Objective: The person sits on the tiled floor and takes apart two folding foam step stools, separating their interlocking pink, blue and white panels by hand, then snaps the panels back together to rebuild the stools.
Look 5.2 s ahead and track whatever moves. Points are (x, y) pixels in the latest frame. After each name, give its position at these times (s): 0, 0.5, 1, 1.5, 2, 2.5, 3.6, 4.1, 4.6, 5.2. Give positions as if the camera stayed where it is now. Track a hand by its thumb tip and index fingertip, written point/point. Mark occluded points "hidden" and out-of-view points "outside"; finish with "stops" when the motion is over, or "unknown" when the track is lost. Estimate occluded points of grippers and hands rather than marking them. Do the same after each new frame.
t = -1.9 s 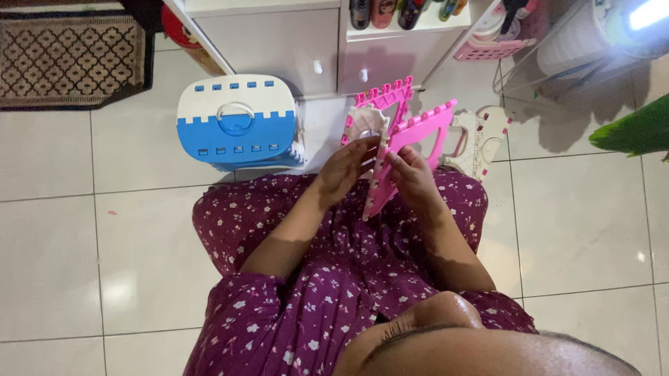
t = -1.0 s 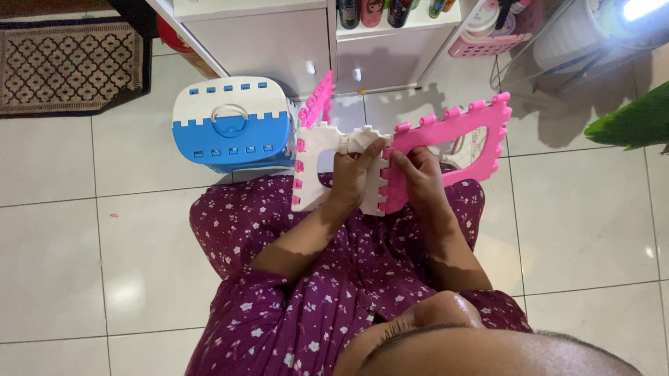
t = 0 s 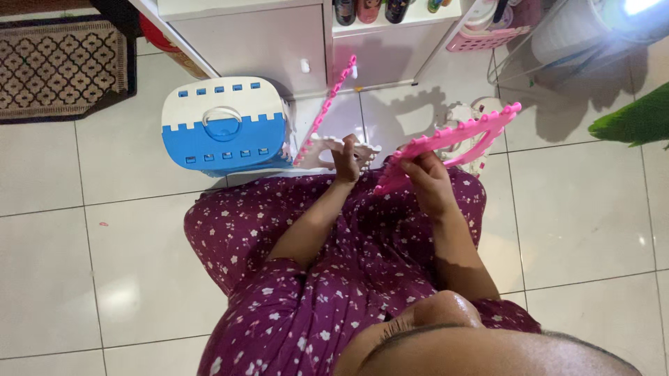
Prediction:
pink stool leg panel: (450, 144) (427, 140) (504, 122) (474, 139) (481, 132) (482, 138) stops
pink stool leg panel: (326, 108) (326, 118) (330, 119) (330, 119) (330, 119) (325, 118) (337, 134) (322, 132) (324, 129) (344, 144)
white hinged side panel of the pink stool: (337, 154) (334, 163) (332, 163) (332, 163) (332, 163) (334, 163) (447, 165) (426, 152) (421, 155) (459, 139)
left hand: (349, 131)/(361, 137) (345, 169)/(346, 161) (461, 121)/(463, 118) (459, 121)/(442, 113) (413, 150)/(407, 138) (294, 149)/(299, 140) (400, 161)/(386, 165) (383, 145)/(374, 146) (376, 146)/(364, 145) (381, 116)/(369, 121)
right hand: (406, 164)/(404, 153) (398, 144)/(394, 145) (526, 139)/(564, 131) (495, 153)/(528, 147) (485, 154)/(507, 152) (301, 177)/(325, 153) (423, 161)/(417, 158) (401, 145)/(393, 142) (392, 154)/(401, 156) (420, 128)/(428, 130)

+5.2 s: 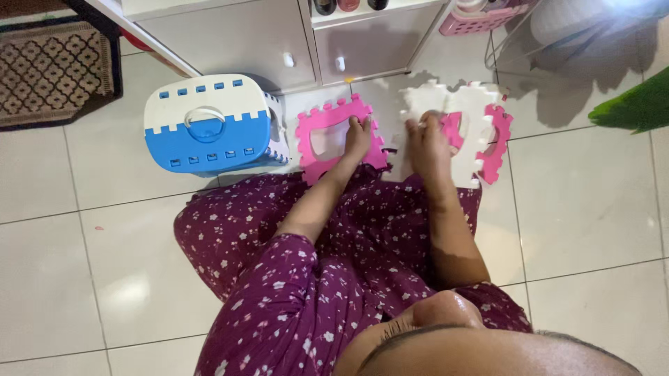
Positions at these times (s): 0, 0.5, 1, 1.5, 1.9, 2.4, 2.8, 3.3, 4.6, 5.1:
pink stool leg panel: (337, 138) (330, 137) (330, 137) (330, 137) (330, 137) (330, 137) (333, 136) (342, 138) (482, 120) (482, 129)
white hinged side panel of the pink stool: (452, 131) (366, 128) (348, 118) (417, 128) (500, 110) (491, 107) (500, 120) (500, 120) hidden hidden
blue and white stool leg frame: (272, 136) (272, 136) (272, 136) (272, 136) (272, 136) (272, 136) (272, 136) (272, 136) (272, 136) (230, 170)
left hand: (372, 109)/(360, 114) (358, 140)/(350, 130) (333, 149)/(335, 144) (405, 150)/(407, 130) (484, 134)/(496, 109) (460, 137)/(465, 121) (317, 154)/(297, 147) (318, 159)/(308, 151) (394, 132)/(382, 106) (170, 133)/(173, 139)
right hand: (410, 120)/(419, 122) (371, 130)/(370, 117) (366, 134)/(365, 143) (416, 151)/(422, 132) (507, 113)/(507, 110) (481, 117)/(514, 111) (362, 127)/(371, 112) (376, 129)/(388, 121) (493, 137)/(533, 131) (251, 134)/(273, 101)

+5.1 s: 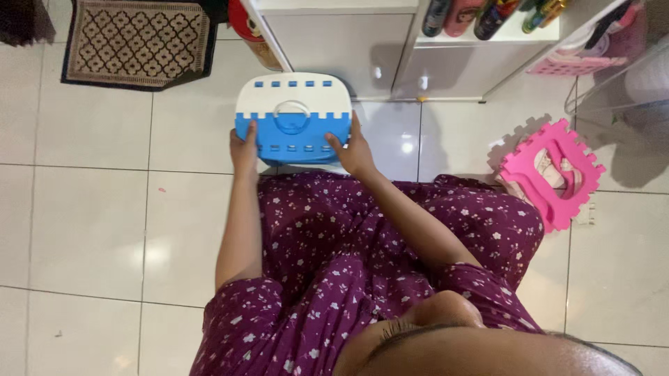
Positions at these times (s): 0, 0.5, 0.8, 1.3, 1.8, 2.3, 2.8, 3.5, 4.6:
blue and white stool seat with handle: (293, 117) (418, 135) (456, 137) (444, 133) (438, 135) (463, 139) (423, 162) (425, 159) (410, 123)
blue and white stool leg frame: (296, 162) (415, 179) (392, 153) (387, 148) (380, 150) (392, 153) (374, 197) (369, 179) hidden
white hinged side panel of the blue stool: hidden hidden (385, 142) (378, 151) (376, 155) (379, 154) hidden hidden hidden
left hand: (253, 118)/(250, 123) (378, 147)/(366, 138) (374, 137)/(398, 141) (434, 171)/(412, 152) (445, 179)/(413, 156) (426, 192)/(406, 158) (354, 140)/(383, 139) (369, 131)/(385, 144) (362, 141)/(361, 143)
right hand: (326, 133)/(352, 106) (458, 152)/(475, 138) (493, 179)/(496, 179) (453, 178)/(475, 168) (457, 182)/(460, 169) (498, 172)/(502, 161) (394, 214)/(392, 201) (363, 123)/(375, 128) (483, 118)/(457, 132)

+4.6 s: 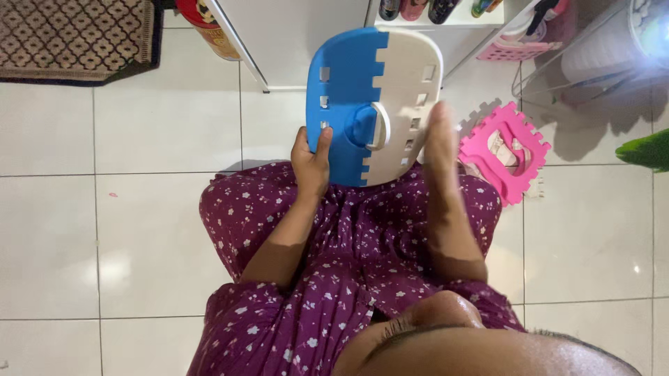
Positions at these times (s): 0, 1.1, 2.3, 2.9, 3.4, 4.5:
blue and white stool seat with handle: (374, 108) (461, 140) (479, 119) (472, 120) stops
blue and white stool leg frame: hidden (363, 123) (363, 123) (363, 123) (371, 132) (369, 153)
white hinged side panel of the blue stool: hidden (323, 139) (323, 139) (323, 139) (340, 151) (330, 172)
left hand: (329, 127)/(328, 130) (416, 148)/(427, 149) (455, 141)/(443, 123) (285, 134)/(300, 133) (353, 160)/(360, 157) (356, 158)/(361, 167)
right hand: (442, 99)/(419, 115) (480, 143)/(484, 139) (482, 140)/(503, 124) (410, 157)/(417, 149) (376, 158)/(373, 157) (374, 162)/(368, 160)

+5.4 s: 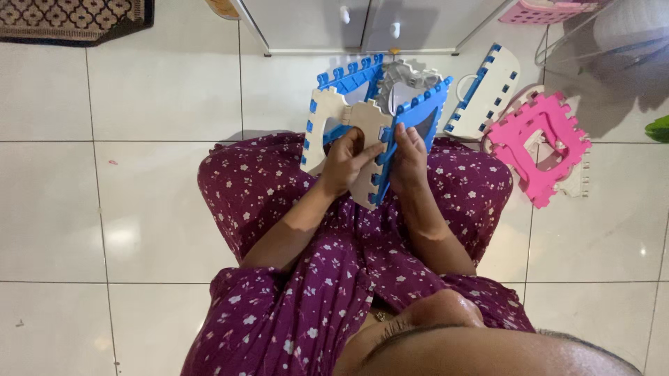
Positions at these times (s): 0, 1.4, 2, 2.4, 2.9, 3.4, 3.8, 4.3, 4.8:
blue and white stool leg frame: (376, 123) (355, 106) (386, 113) (373, 84) (360, 89) (347, 89) (337, 93) (338, 85) (336, 82)
white hinged side panel of the blue stool: (343, 141) (294, 101) (334, 138) (341, 126) (385, 159) (396, 141) (415, 138) (427, 141) (455, 117)
left hand: (379, 145)/(377, 140) (283, 96)/(256, 92) (326, 126)/(329, 124) (344, 156)/(335, 146) (370, 157)/(355, 142) (365, 135)/(360, 130) (371, 133)/(370, 127) (386, 149)/(381, 138) (377, 132)/(375, 114)
right hand: (402, 126)/(393, 128) (425, 121)/(399, 130) (472, 95)/(457, 109) (434, 66)/(452, 63) (420, 152)/(417, 150) (382, 127)/(377, 126) (385, 123)/(388, 114) (393, 114)/(392, 110) (422, 111)/(421, 98)

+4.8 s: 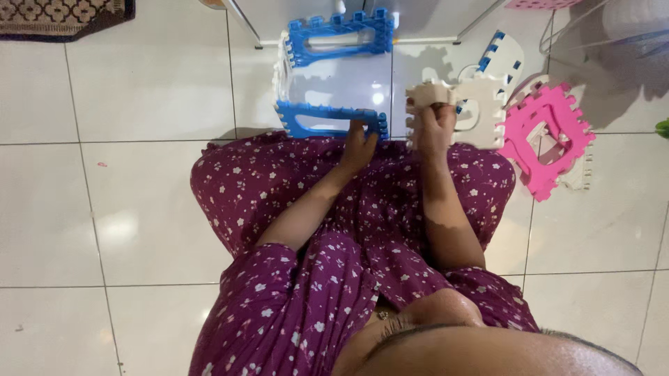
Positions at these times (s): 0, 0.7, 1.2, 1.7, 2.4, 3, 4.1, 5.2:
blue and white stool leg frame: (332, 78) (332, 81) (332, 81) (332, 81) (332, 81) (332, 81) (338, 85) (389, 118)
white hinged side panel of the blue stool: (458, 115) (385, 113) (371, 122) (366, 111) (512, 79) (498, 83) stops
left hand: (376, 130)/(374, 111) (364, 135)/(350, 127) (347, 140)/(343, 135) (362, 146)/(356, 131) (465, 109)/(468, 78) (470, 103)/(472, 84) (273, 84)/(302, 92) (375, 119)/(378, 117)
right hand: (423, 107)/(422, 93) (383, 156)/(384, 128) (419, 121)/(412, 117) (371, 150)/(378, 141) (499, 113)/(513, 99) (484, 109)/(503, 104) (300, 131)/(322, 111) (394, 121)/(391, 119)

